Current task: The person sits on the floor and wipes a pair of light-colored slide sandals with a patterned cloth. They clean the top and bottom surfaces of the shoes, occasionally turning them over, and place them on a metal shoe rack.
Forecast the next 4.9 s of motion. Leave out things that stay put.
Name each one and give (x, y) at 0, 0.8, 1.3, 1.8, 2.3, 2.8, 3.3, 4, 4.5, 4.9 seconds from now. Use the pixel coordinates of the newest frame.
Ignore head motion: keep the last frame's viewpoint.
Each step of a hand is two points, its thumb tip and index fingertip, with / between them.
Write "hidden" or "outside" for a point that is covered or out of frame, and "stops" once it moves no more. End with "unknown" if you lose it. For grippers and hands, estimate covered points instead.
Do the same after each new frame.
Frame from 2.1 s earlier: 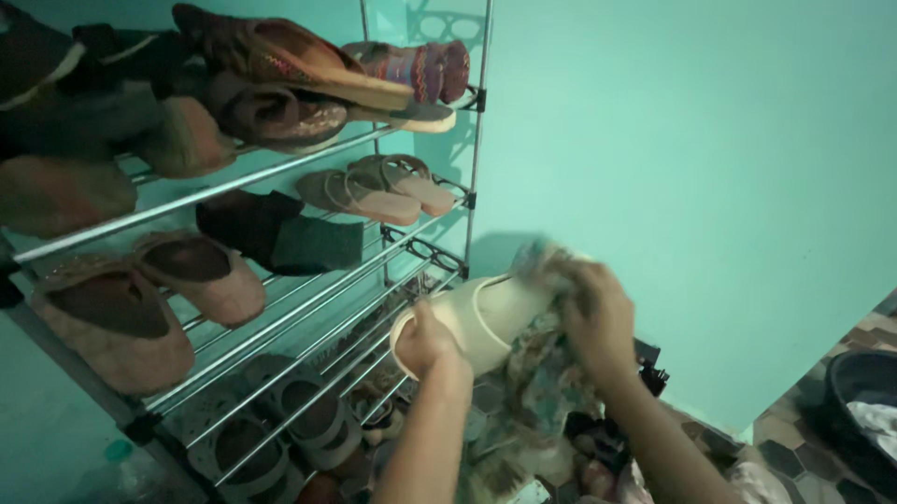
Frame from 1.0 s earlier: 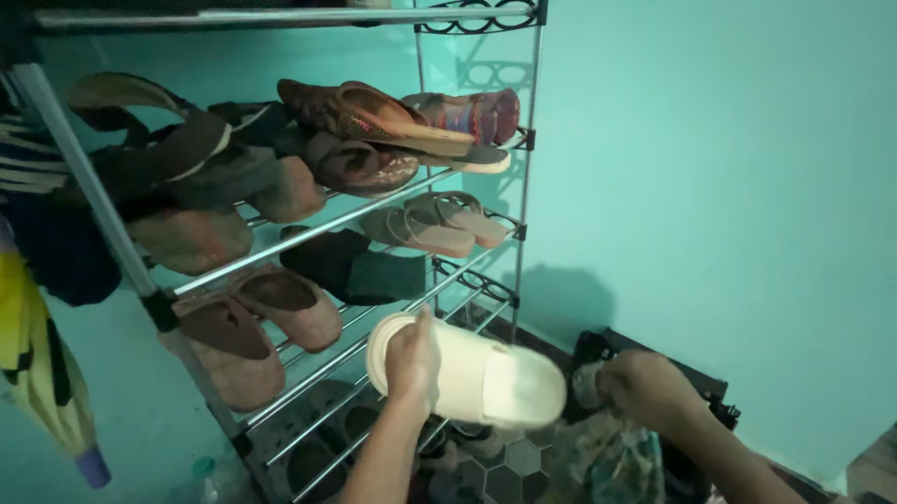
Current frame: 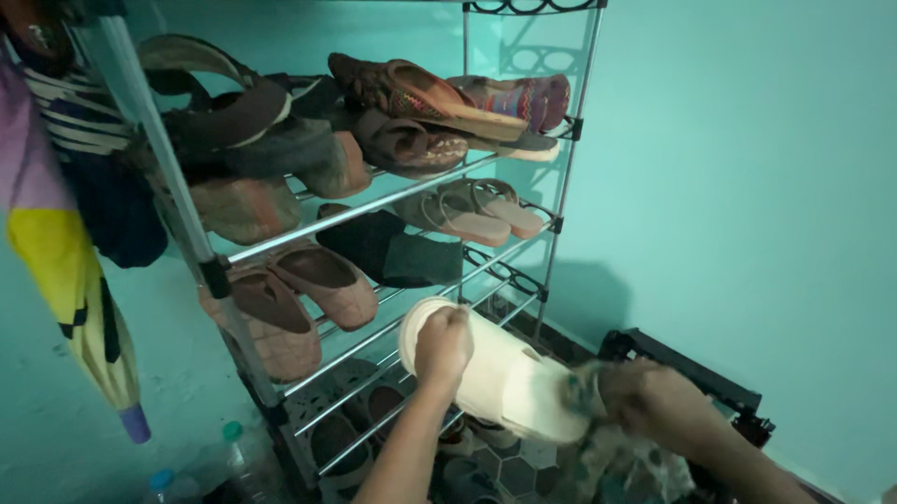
cream slide sandal: (493, 372) (526, 394) (517, 381) (505, 377) (513, 369) (515, 361) (526, 357) (497, 356) (505, 356) (514, 354)
patterned cloth: (619, 448) (600, 429) (616, 400) (607, 386) (626, 379) (638, 379) (609, 400) (590, 448) (607, 428) (603, 438)
left hand: (464, 308)/(466, 321) (511, 304)/(523, 339) (481, 293)/(524, 320) (470, 293)/(529, 325) (465, 287)/(533, 308) (467, 287)/(537, 314) (490, 302)/(514, 319) (471, 302)/(477, 317) (473, 304)/(481, 319) (463, 282)/(483, 318)
right hand: (608, 412)/(597, 411) (606, 369)/(591, 338) (553, 403)/(533, 370) (537, 373)/(524, 341) (539, 357)/(527, 330) (546, 350)/(536, 321) (622, 326)/(612, 319) (595, 413)/(577, 393) (585, 396)/(567, 380) (579, 358)/(557, 325)

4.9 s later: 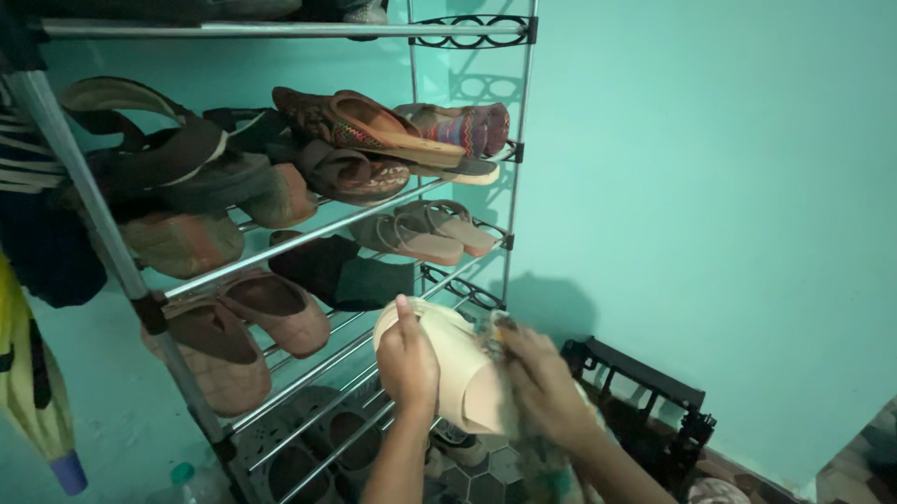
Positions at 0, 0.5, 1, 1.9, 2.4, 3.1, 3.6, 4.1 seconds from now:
cream slide sandal: (457, 367) (463, 385) (451, 392) (449, 396) (462, 395) (454, 395) (449, 388) (456, 388)
patterned cloth: (540, 441) (524, 437) (514, 425) (538, 455) (539, 434) (545, 463) (553, 468) (554, 473)
left hand: (404, 299)/(427, 334) (438, 301)/(450, 339) (435, 302)/(441, 339) (425, 300)/(437, 331) (426, 298)/(440, 333) (434, 302)/(434, 344) (438, 307)/(431, 341) (450, 311)/(439, 348)
right hand: (516, 366)/(495, 335) (515, 360)/(501, 329) (505, 374)/(500, 361) (516, 403)/(504, 383) (522, 402)/(503, 379) (522, 406)/(504, 376) (529, 406)/(517, 389) (537, 401)/(522, 381)

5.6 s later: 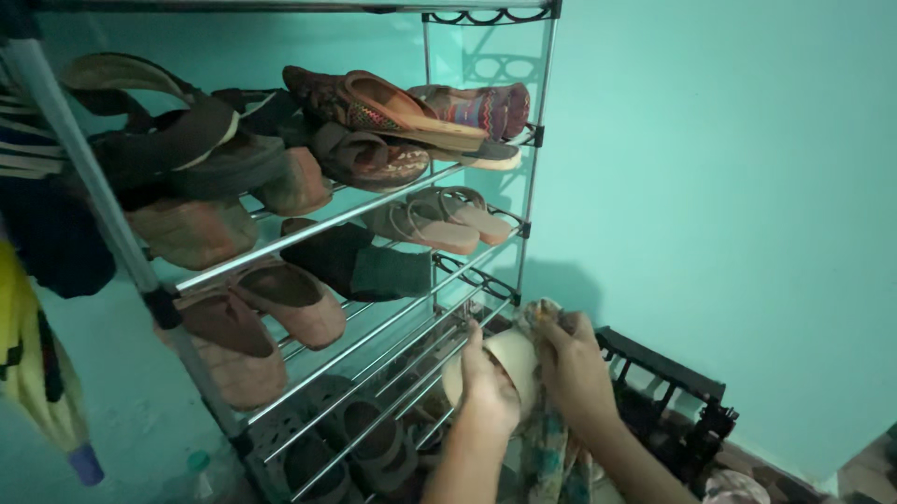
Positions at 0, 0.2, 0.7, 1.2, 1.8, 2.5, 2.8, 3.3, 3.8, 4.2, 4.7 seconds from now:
cream slide sandal: (507, 364) (549, 349) (519, 325) (526, 330) (531, 335) (523, 335) (532, 329) (506, 338) (524, 324) (498, 356) (420, 412)
patterned cloth: (549, 427) (526, 440) (519, 414) (523, 415) (521, 422) (508, 393) (505, 388) (552, 438) (534, 431) (556, 435) (506, 482)
left hand: (468, 323)/(517, 330) (448, 322)/(508, 327) (414, 313)/(503, 317) (423, 310)/(501, 323) (426, 310)/(497, 319) (427, 315)/(494, 322) (428, 311)/(492, 314) (434, 310)/(505, 312) (417, 310)/(498, 307) (407, 313)/(474, 315) (435, 323)/(459, 353)
right hand: (533, 347)/(524, 323) (507, 369)/(497, 343) (528, 397)/(500, 375) (536, 396)/(510, 372) (526, 382)/(504, 355) (525, 378)/(506, 349) (525, 372)/(505, 340) (531, 345)/(517, 311) (535, 384)/(518, 350) (550, 376)/(542, 340) (505, 459)/(501, 455)

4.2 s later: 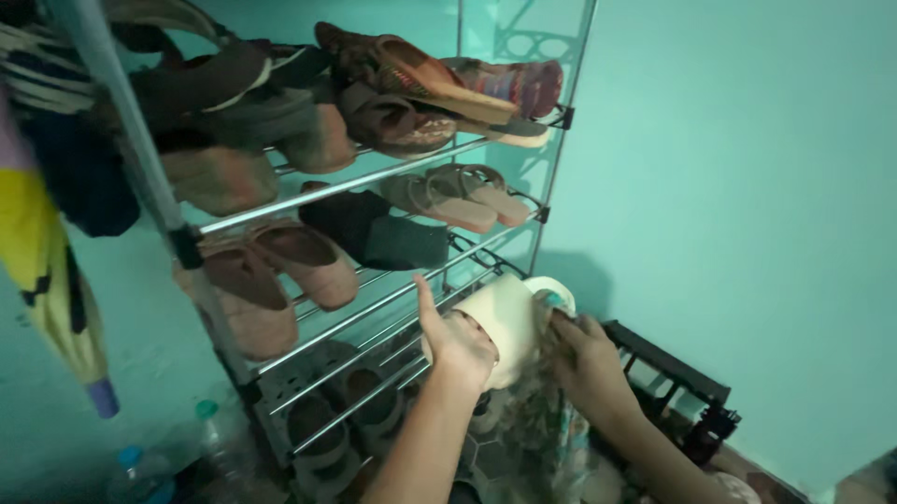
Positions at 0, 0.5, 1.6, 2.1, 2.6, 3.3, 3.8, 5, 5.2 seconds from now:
cream slide sandal: (502, 322) (437, 363) (354, 427) (283, 411) (300, 398) (279, 392) (294, 389) stops
patterned cloth: (552, 406) (508, 445) hidden hidden hidden hidden outside stops
left hand: (414, 276)/(481, 285) (441, 289)/(462, 320) (429, 368)/(412, 347) (370, 375)/(356, 355) (391, 428)/(382, 407) (366, 396)/(361, 393) (447, 318)/(457, 325) outside outside
right hand: (551, 351)/(548, 315) (499, 428)/(495, 424) (423, 381)/(429, 380) (339, 374)/(346, 366) (383, 426)/(382, 416) (361, 415)/(360, 399) (465, 309)/(469, 292) outside outside

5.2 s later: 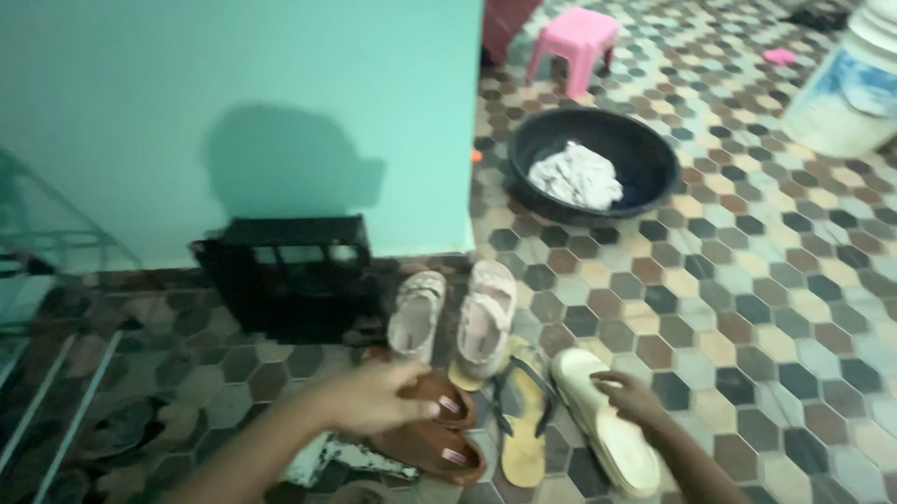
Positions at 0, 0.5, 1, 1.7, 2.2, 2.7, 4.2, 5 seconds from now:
cream slide sandal: (605, 420) (634, 420) (417, 291) (134, 351) outside outside outside outside
patterned cloth: (258, 448) (258, 448) (258, 448) (258, 448) (258, 448) (261, 495) (48, 317) (55, 315)
left hand: (437, 405)/(430, 374) (514, 412)/(506, 387) (424, 305)/(448, 311) (117, 335)/(157, 316) outside outside/(3, 308) (31, 295)/(24, 270) (33, 313)/(33, 300)
right hand: (592, 382)/(586, 376) (655, 389)/(641, 391) (489, 262)/(443, 274) (233, 318)/(247, 352) (285, 417)/(289, 405) (284, 472)/(286, 457) outside outside

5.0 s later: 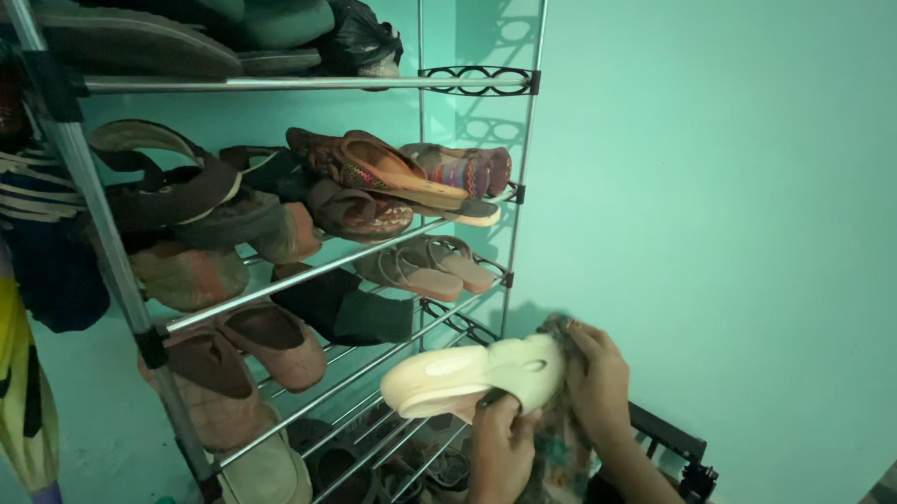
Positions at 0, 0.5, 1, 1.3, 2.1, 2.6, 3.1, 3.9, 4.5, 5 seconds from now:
cream slide sandal: (476, 377) (470, 367) (476, 362) (473, 376) (494, 371) (513, 374) (512, 374) (500, 361) (507, 367) (508, 388)
patterned cloth: (561, 427) (573, 428) (565, 417) (598, 392) (587, 436) (553, 442) (545, 457) (543, 467) (542, 457) (623, 464)
left hand: (533, 414)/(533, 406) (528, 397)/(523, 382) (527, 380)/(524, 360) (513, 362)/(509, 369) (511, 359)/(511, 355) (509, 366)/(517, 353) (478, 362)/(502, 350) (451, 354)/(467, 347) (465, 363)/(486, 352) (540, 362)/(533, 358)
right hand: (563, 353)/(554, 323) (582, 355)/(574, 324) (600, 355)/(593, 318) (562, 355)/(553, 321) (566, 366)/(566, 335) (540, 374)/(538, 337) (525, 387)/(523, 356) (556, 431)/(557, 407) (564, 428)/(559, 411) (610, 402)/(576, 378)

